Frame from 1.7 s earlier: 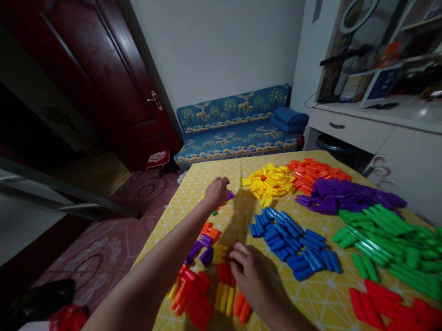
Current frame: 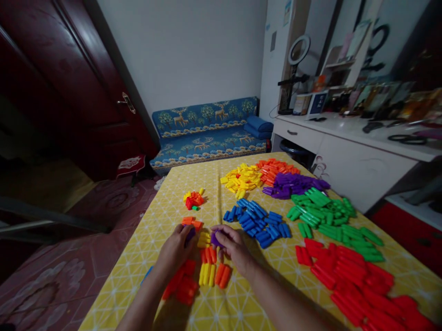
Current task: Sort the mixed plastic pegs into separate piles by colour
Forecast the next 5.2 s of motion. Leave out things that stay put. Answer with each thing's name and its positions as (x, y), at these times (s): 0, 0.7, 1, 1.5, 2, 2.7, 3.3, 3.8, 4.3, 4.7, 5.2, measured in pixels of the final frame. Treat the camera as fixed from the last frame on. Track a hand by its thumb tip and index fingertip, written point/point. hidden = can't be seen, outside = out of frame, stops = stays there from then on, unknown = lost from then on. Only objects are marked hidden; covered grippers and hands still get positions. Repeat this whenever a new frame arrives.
bunch of purple pegs: (215, 239) (216, 240) (215, 243) (219, 234) (233, 246) (282, 189) hidden hidden hidden hidden hidden
purple peg block: hidden hidden hidden hidden hidden (243, 241) (243, 241) (238, 236) (234, 231) (237, 246) (285, 177)
left hand: (194, 236)/(198, 229) (219, 234)/(226, 229) (198, 232)/(206, 223) (211, 237)/(214, 221) (236, 262)/(230, 227) (214, 248)/(215, 224) (197, 242)/(194, 225) (155, 279)/(159, 256) (170, 270)/(169, 258) stops
right hand: (217, 232)/(213, 230) (221, 233)/(217, 226) (228, 226)/(224, 224) unknown

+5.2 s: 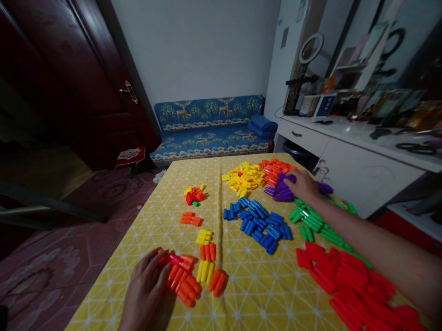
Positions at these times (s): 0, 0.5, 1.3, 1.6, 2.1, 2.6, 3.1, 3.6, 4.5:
blue peg block: hidden (152, 270) (180, 248) (179, 241) (183, 238) (180, 232) stops
yellow peg block: (204, 236) (204, 236) (204, 236) (204, 236) (204, 236) (206, 230) (241, 175) hidden hidden
long yellow peg block: (205, 271) (205, 271) (214, 271) (208, 275) (211, 228) hidden hidden hidden hidden
bunch of orange pegs: (182, 278) (182, 278) (198, 265) stops
left hand: (168, 265)/(168, 254) (164, 263)/(167, 251) (198, 251)/(198, 233) (179, 221)/(183, 216) (188, 244)/(191, 227) (188, 235)/(187, 222) stops
right hand: (285, 182)/(286, 179) (287, 173)/(288, 179) (220, 275)/(207, 251) (214, 275)/(209, 254) (211, 231)/(208, 224) (207, 235)/(203, 223) (237, 177)/(238, 173) (241, 173)/(241, 171) (240, 176)/(246, 181)

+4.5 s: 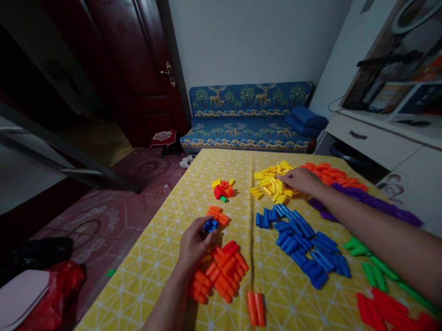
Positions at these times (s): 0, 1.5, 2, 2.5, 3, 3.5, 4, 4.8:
blue peg block: (210, 226) (250, 243) (259, 246) (259, 264) (258, 266) hidden hidden (257, 276)
single green peg: (224, 199) (224, 199) (224, 199) (224, 199) (224, 199) (224, 199) (224, 199) (243, 237)
bunch of yellow pegs: (217, 184) (232, 187) (227, 237) (239, 240) (238, 241) (237, 243) (240, 249) (256, 247)
red peg block: (220, 192) (230, 191) (214, 210) (190, 237) stops
left hand: (214, 230)/(214, 219) (239, 196)/(237, 185) (225, 244)/(234, 221) (236, 247)/(242, 238) (246, 222)/(253, 213) (201, 251)/(214, 248) (205, 235)/(212, 229) (247, 235)/(236, 230)
right hand: (280, 178)/(287, 185) (249, 248)/(248, 238) (259, 248)/(254, 236) (243, 252)/(246, 230) (247, 257)/(241, 249) (244, 251)/(238, 243) (250, 252)/(245, 247) (265, 246)/(258, 238)

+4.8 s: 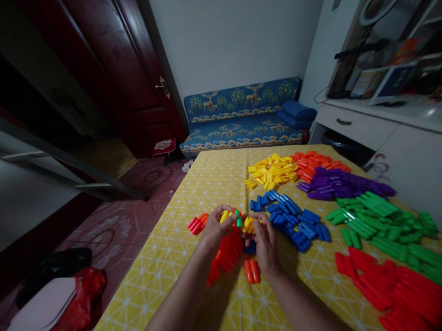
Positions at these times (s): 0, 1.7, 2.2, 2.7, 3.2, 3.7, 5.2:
blue peg block: (250, 246) (250, 246) (250, 246) (258, 226) (276, 177) hidden hidden
single green peg: (238, 219) (224, 228) hidden hidden hidden (219, 224) hidden
bunch of yellow pegs: (248, 224) (278, 163) hidden hidden hidden hidden hidden
red peg block: (195, 225) (195, 225) (195, 225) (195, 225) (195, 225) (195, 225) (248, 239)
left hand: (237, 213)/(231, 212) (209, 215)/(218, 205) (219, 217)/(220, 210) (219, 219)/(223, 214) (221, 220)/(226, 216) (208, 212)/(221, 201) (250, 249)/(248, 233)
right hand: (254, 221)/(250, 217) (268, 167)/(277, 161) (247, 225)/(244, 219) (259, 225)/(258, 221) (270, 176)/(275, 178) (269, 203)/(268, 197) (253, 228)/(245, 228)

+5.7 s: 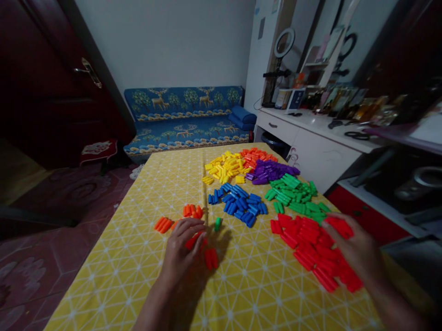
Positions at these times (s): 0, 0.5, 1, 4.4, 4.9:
left hand: (204, 234)/(209, 230) (177, 224)/(178, 220) (181, 290)/(162, 235) (193, 210)/(196, 206) (175, 212)/(179, 204)

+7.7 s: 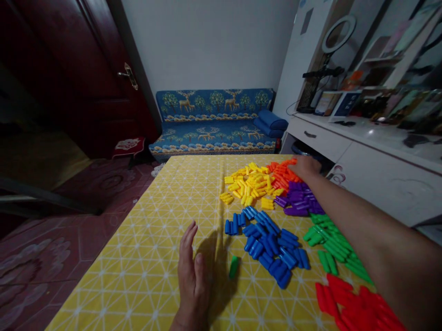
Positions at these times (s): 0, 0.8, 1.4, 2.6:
pile of red pegs: (356, 306) (356, 306) outside (247, 290)
left hand: (198, 253)/(197, 228) (204, 247)/(201, 226) (261, 300)/(263, 269) (212, 266)/(209, 241)
right hand: (290, 166)/(292, 161) (296, 176)/(301, 168) outside/(435, 323) (331, 187)/(328, 188)

